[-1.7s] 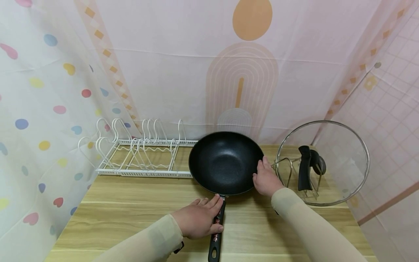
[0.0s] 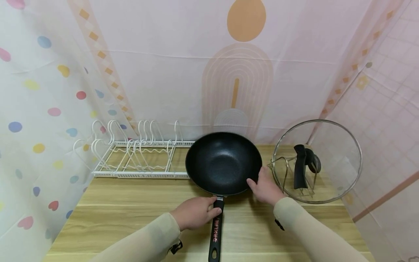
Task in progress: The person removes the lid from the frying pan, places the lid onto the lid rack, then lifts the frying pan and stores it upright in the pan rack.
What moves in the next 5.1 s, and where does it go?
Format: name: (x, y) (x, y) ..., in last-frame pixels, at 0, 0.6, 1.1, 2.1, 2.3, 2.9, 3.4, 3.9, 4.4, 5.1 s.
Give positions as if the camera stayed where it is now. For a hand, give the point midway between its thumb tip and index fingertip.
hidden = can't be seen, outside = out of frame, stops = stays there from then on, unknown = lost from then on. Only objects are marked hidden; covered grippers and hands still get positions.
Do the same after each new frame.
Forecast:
left hand: (209, 203) (210, 205) (210, 206) (210, 203) (210, 203) (211, 202) (215, 202) (217, 198) stops
right hand: (246, 172) (240, 176) (237, 183) (225, 198) (221, 205) (208, 219) (203, 219) (200, 215) stops

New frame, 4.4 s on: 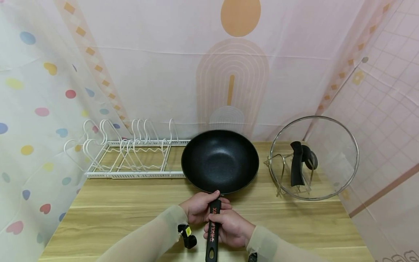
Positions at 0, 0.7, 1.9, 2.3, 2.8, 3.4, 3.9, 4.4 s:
right hand: (197, 214) (198, 215) (197, 220) (197, 219) (198, 221) stops

